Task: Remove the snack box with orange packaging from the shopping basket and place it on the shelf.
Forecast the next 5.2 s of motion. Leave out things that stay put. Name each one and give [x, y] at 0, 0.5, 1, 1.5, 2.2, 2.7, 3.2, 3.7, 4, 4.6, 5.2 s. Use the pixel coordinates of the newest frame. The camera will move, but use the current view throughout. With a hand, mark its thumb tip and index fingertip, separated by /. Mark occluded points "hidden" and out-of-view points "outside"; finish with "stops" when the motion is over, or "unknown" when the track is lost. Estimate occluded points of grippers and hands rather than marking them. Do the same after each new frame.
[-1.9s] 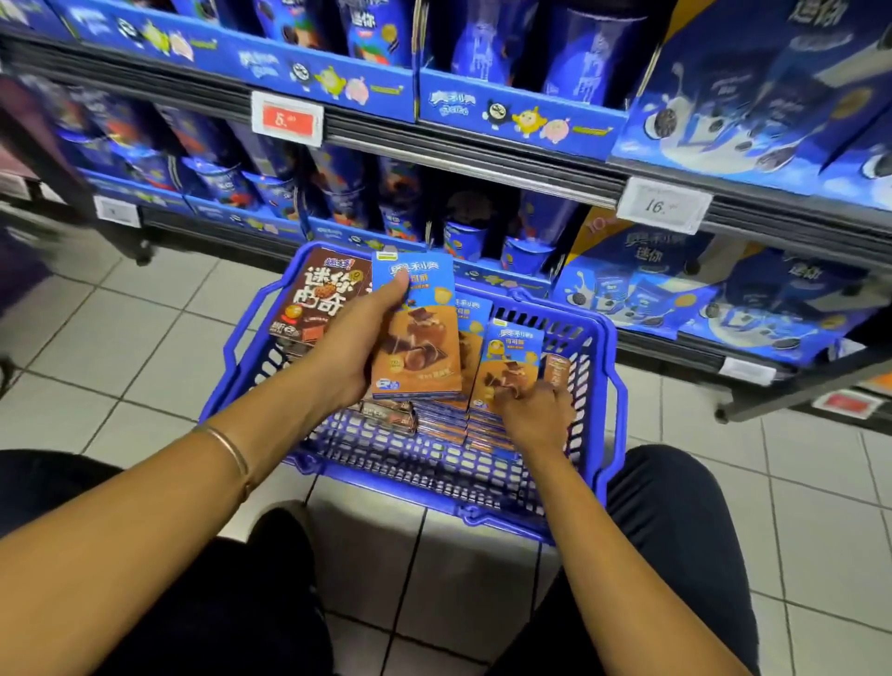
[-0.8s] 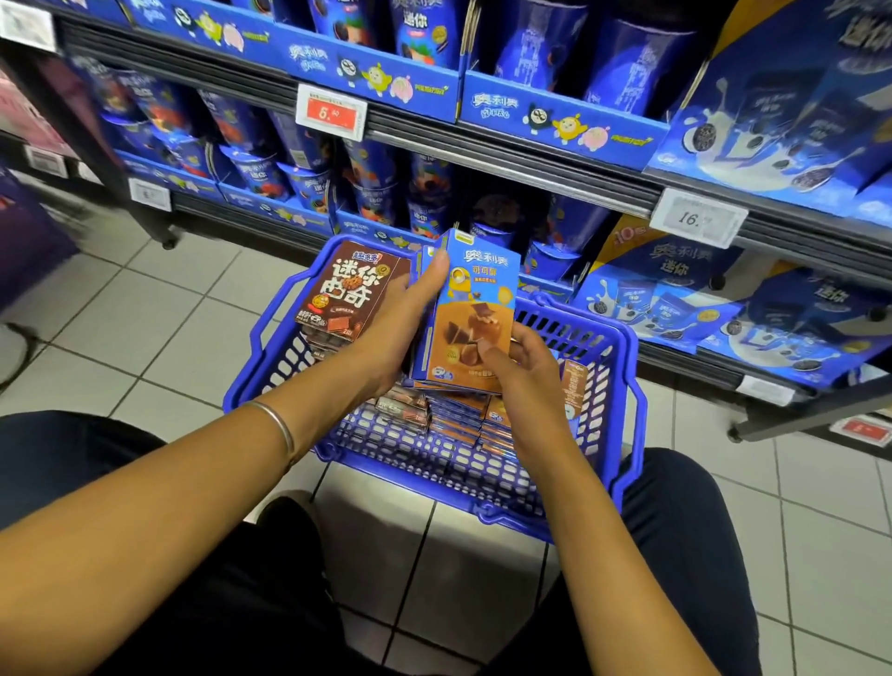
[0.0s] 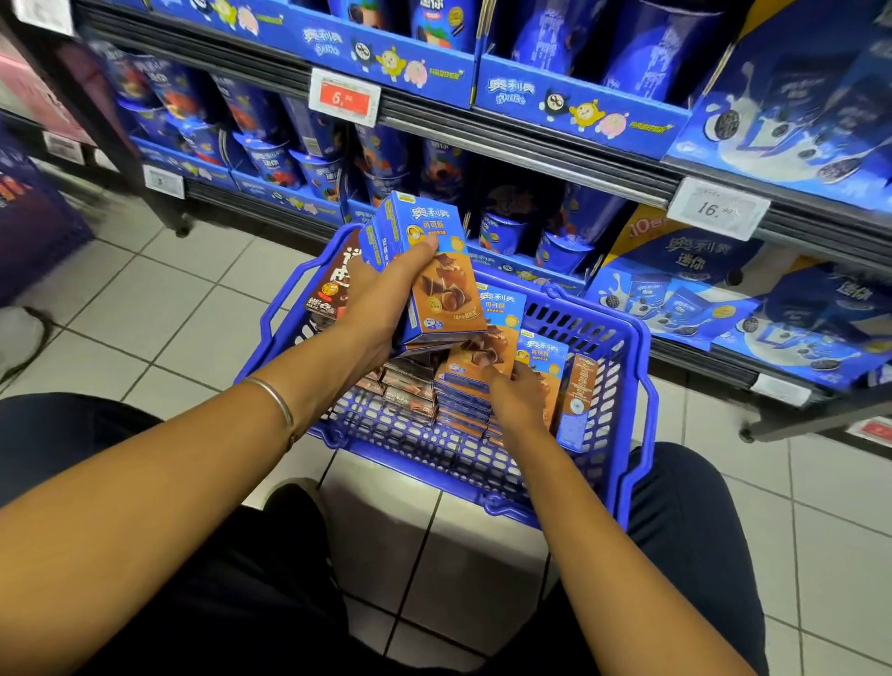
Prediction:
orange and blue snack box: [376, 251] [407, 259] [418, 257] hidden hidden hidden hidden hidden hidden hidden hidden
orange and blue snack box: [435, 272] [457, 289] [444, 282] hidden hidden hidden hidden hidden hidden hidden hidden
orange and blue snack box: [481, 342] [556, 279] [503, 266] [489, 266] [434, 231] [440, 233] [440, 222] [406, 13] hidden hidden hidden
orange and blue snack box: hidden [469, 378] [469, 378] [469, 378] [475, 352] [541, 305] [513, 210] outside hidden hidden hidden
left hand: [436, 242]/[405, 249] [461, 258]/[439, 264] [458, 249]/[439, 260] [485, 239]/[417, 236] [433, 234]/[393, 230] [443, 237]/[439, 240] [458, 216]/[427, 218] outside/[411, 37] unknown
right hand: [483, 356]/[488, 359] [563, 325]/[561, 312] [508, 313]/[509, 292] [488, 311]/[497, 281] [470, 361]/[488, 370] [551, 330]/[548, 323] [521, 233]/[504, 232] [525, 12]/[510, 55] unknown

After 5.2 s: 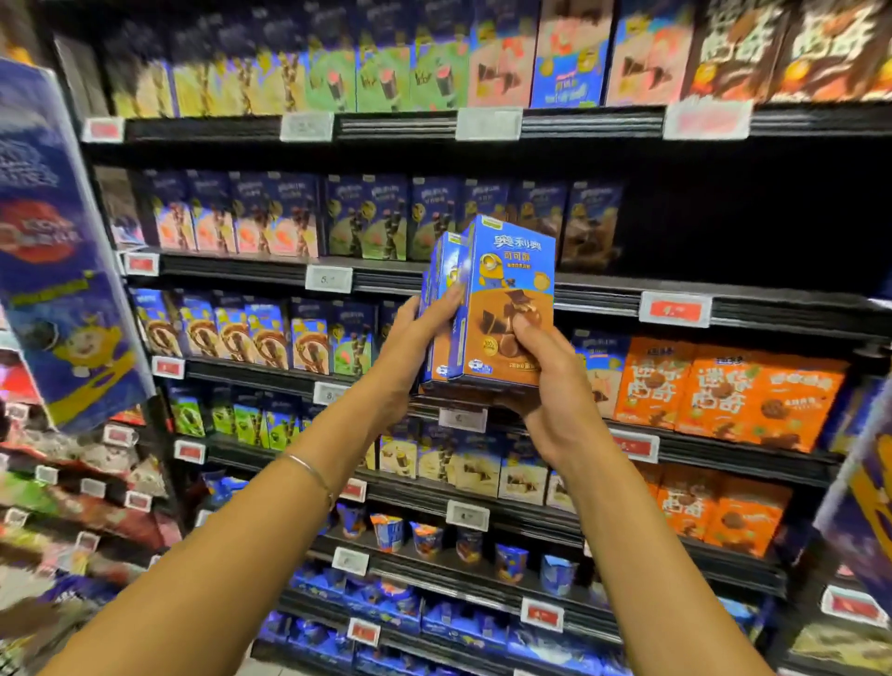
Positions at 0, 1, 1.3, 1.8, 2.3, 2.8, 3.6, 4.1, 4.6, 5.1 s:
orange and blue snack box: [445, 307] [448, 186] [463, 180] [464, 185] [468, 188] [461, 186] [565, 217] [589, 224] [583, 223] [580, 217]
orange and blue snack box: [507, 304] [557, 212] [536, 218] [537, 219] [534, 221] [512, 196] stops
orange and blue snack box: hidden [451, 257] [459, 256] [460, 263] [463, 264] [463, 261] [427, 211] [450, 206] [466, 204] [475, 208]
left hand: [463, 291]/[451, 298] [444, 184]/[470, 194] [456, 181]/[484, 193] [450, 183]/[470, 195] [454, 183]/[474, 192] [451, 186]/[475, 188] [419, 181]/[435, 195] [442, 172]/[443, 199] [462, 177]/[452, 199] [470, 182]/[458, 201]
right hand: [511, 320]/[496, 315] [561, 226]/[556, 229] [541, 240]/[554, 236] [551, 239]/[554, 253] [554, 247]/[560, 252] [520, 169]/[514, 201] [567, 232]/[575, 231] [599, 243]/[616, 247] [587, 238]/[613, 241] [546, 229]/[633, 196]

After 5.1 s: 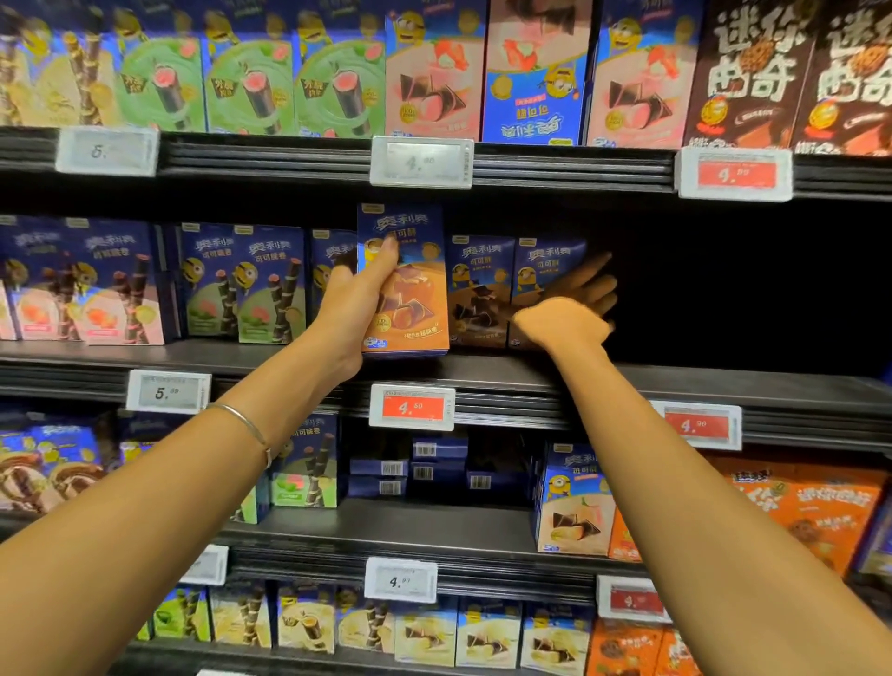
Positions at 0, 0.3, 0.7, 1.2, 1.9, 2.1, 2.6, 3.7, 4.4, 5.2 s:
orange and blue snack box: hidden hidden hidden hidden hidden hidden [417, 295] [410, 315] stops
orange and blue snack box: hidden hidden [348, 281] [301, 289] [322, 287] [383, 278] [494, 282] [482, 298] stops
orange and blue snack box: [404, 279] [417, 277] [479, 277] [429, 292] [407, 291] hidden hidden hidden hidden hidden
left hand: [394, 244]/[378, 268] [408, 238]/[395, 262] [329, 269]/[321, 270] [281, 270]/[293, 274] [292, 265]/[315, 269] [354, 254]/[372, 264] [437, 270]/[409, 238] [485, 315]/[464, 219] [480, 323]/[464, 226] [476, 312]/[465, 206]
right hand: [499, 302]/[605, 261] [413, 266]/[455, 275] [472, 278]/[499, 278] [433, 301]/[455, 306] [414, 284]/[453, 295] [402, 283]/[429, 283] [498, 299]/[514, 299] [518, 305]/[542, 309] [516, 315]/[528, 312] [519, 313]/[536, 320]

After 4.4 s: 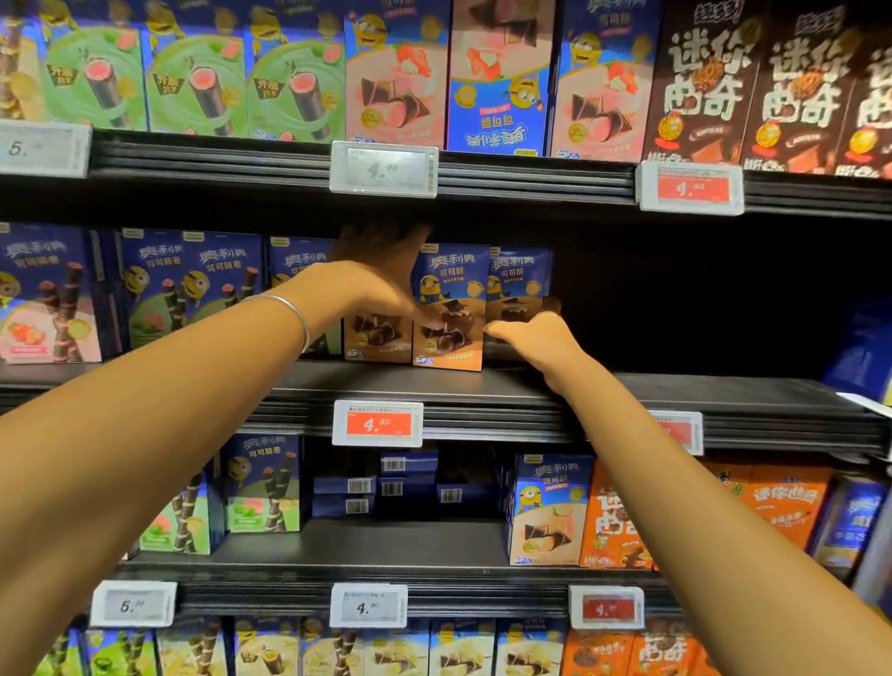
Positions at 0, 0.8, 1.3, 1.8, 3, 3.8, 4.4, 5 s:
left hand: [448, 334]/[431, 235] [444, 323]/[432, 214] [443, 321]/[434, 225] [446, 289]/[415, 201] outside outside outside outside
right hand: [485, 325]/[497, 322] [488, 322]/[505, 330] [477, 321]/[496, 317] [491, 294]/[546, 295] outside outside outside outside

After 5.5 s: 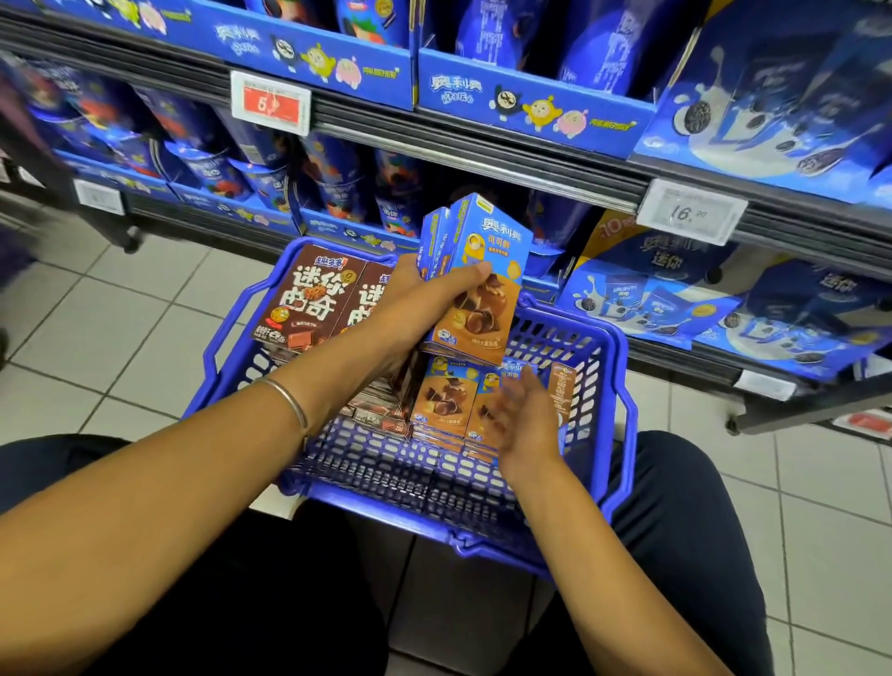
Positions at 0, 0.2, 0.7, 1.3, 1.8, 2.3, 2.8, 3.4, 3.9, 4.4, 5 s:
orange and blue snack box: [435, 251] [433, 255] [427, 257] [405, 229] [433, 252] hidden hidden hidden hidden hidden hidden
orange and blue snack box: [481, 282] [479, 282] [473, 287] [451, 259] [453, 270] hidden hidden hidden hidden hidden hidden
orange and blue snack box: [498, 407] [499, 407] [501, 400] [536, 347] [518, 274] [484, 262] [483, 261] [483, 270] [495, 276] [437, 170] hidden
orange and blue snack box: [447, 397] [447, 397] [447, 397] [447, 397] [447, 397] [447, 397] [448, 394] [455, 395] [609, 293] [540, 161] hidden
left hand: [490, 274]/[455, 268] [489, 272]/[451, 268] [476, 277]/[448, 277] [465, 242]/[416, 238] [475, 232]/[469, 271] [485, 259]/[472, 258] [484, 255]/[459, 252] [486, 265]/[451, 259] [496, 268]/[464, 238] [465, 167]/[422, 189] unknown
right hand: [516, 367]/[491, 381] [482, 416]/[469, 434] [493, 396]/[485, 410] [515, 364]/[520, 374] [489, 321]/[503, 308] [514, 319]/[506, 305] [443, 415]/[449, 427] [472, 401]/[476, 403] [606, 341]/[607, 336] [547, 233]/[529, 240] unknown

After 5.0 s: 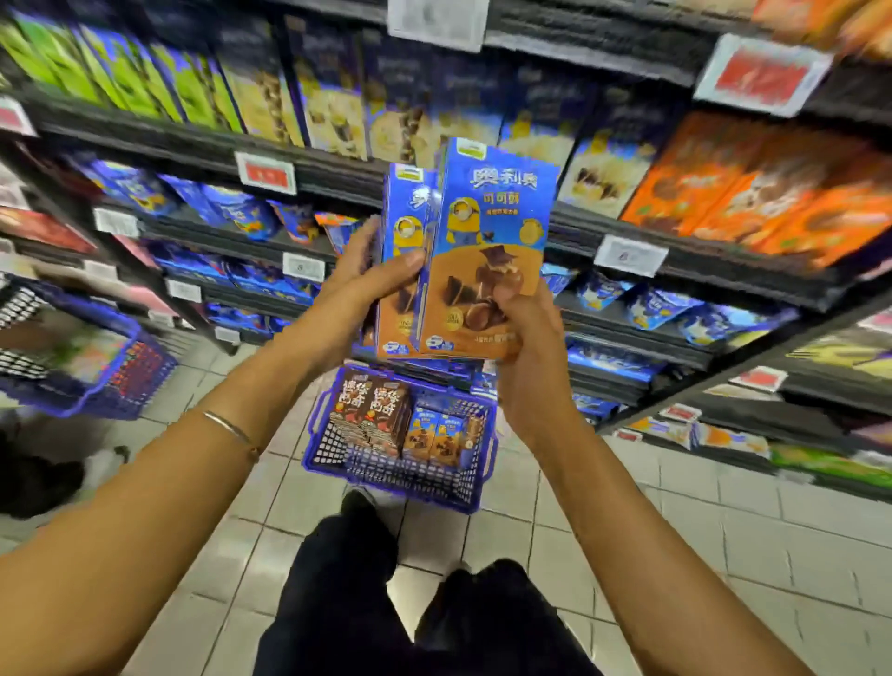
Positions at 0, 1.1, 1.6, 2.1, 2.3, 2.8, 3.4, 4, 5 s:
orange and blue snack box: [485, 251] hidden hidden outside outside outside hidden hidden hidden

